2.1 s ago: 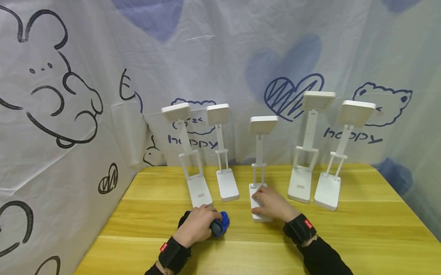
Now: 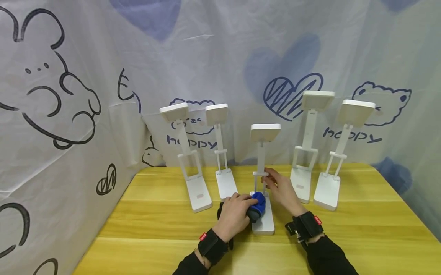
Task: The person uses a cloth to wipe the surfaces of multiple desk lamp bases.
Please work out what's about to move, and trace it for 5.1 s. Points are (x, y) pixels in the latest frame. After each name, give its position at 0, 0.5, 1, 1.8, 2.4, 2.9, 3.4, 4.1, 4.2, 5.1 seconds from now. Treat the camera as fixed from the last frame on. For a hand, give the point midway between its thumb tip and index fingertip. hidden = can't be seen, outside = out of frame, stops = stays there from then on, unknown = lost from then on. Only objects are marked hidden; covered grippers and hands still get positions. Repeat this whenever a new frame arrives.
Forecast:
blue and dark gray cloth: (256, 208) (259, 207) (263, 209) (264, 226) (251, 212) (261, 207) (263, 208) (269, 218) (268, 220) (254, 207)
left hand: (249, 202) (253, 201) (259, 203) (260, 219) (247, 206) (255, 201) (257, 201) (263, 212) (262, 214) (247, 202)

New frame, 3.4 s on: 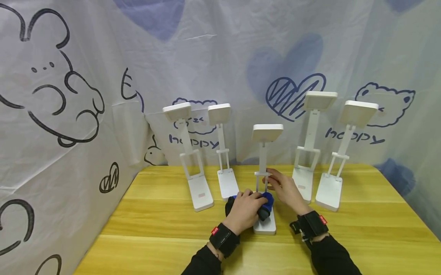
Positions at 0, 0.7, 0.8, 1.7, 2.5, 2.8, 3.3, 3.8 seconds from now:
blue and dark gray cloth: (265, 208) (270, 218) (270, 220) (255, 206) (267, 211) (269, 217) (261, 222) (256, 210)
left hand: (258, 201) (264, 212) (264, 214) (249, 202) (263, 206) (264, 211) (255, 215) (250, 204)

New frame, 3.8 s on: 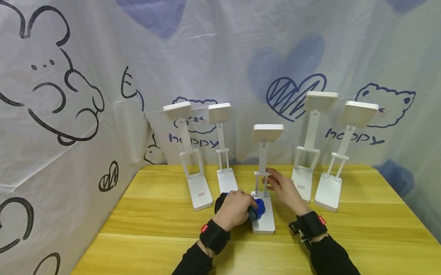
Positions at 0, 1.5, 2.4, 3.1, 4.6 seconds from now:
blue and dark gray cloth: (256, 209) (268, 209) (262, 224) (253, 209) (267, 224)
left hand: (250, 204) (263, 203) (257, 217) (247, 203) (263, 219)

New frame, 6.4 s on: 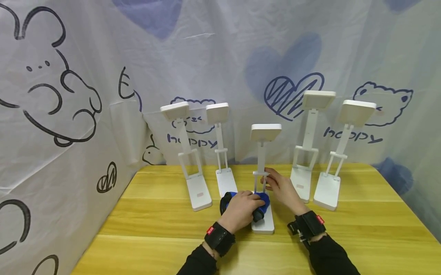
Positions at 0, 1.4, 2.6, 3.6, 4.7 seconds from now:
small white folding desk lamp: (260, 171) (260, 171) (260, 171) (260, 170) (258, 152)
blue and dark gray cloth: (259, 209) (249, 223) (232, 217) stops
left hand: (256, 203) (246, 217) (229, 210) stops
right hand: (260, 172) (260, 173) (259, 199) (251, 215) (249, 192)

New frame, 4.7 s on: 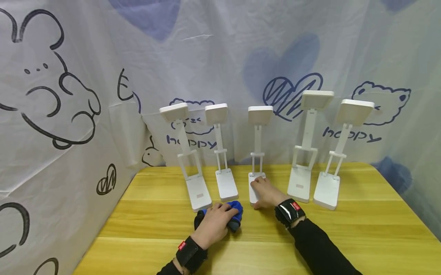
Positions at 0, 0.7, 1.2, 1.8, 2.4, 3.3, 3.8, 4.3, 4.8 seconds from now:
large white folding desk lamp: (307, 146) (307, 146) (307, 146) (307, 146) (307, 146) (303, 150) (299, 158) (297, 162) (295, 166)
right hand: (249, 192) (249, 185) (248, 184) (265, 171) (306, 154) (304, 151) (300, 159) (298, 165) (295, 167)

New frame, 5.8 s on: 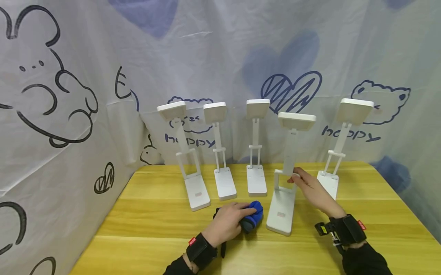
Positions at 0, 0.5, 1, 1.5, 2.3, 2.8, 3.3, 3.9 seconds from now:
blue and dark gray cloth: (251, 218) (271, 208) (279, 205) (280, 204) (286, 203) (288, 213) (280, 225) (271, 212)
left hand: (246, 209) (265, 199) (274, 199) (276, 198) (280, 198) (284, 209) (275, 220) (268, 207)

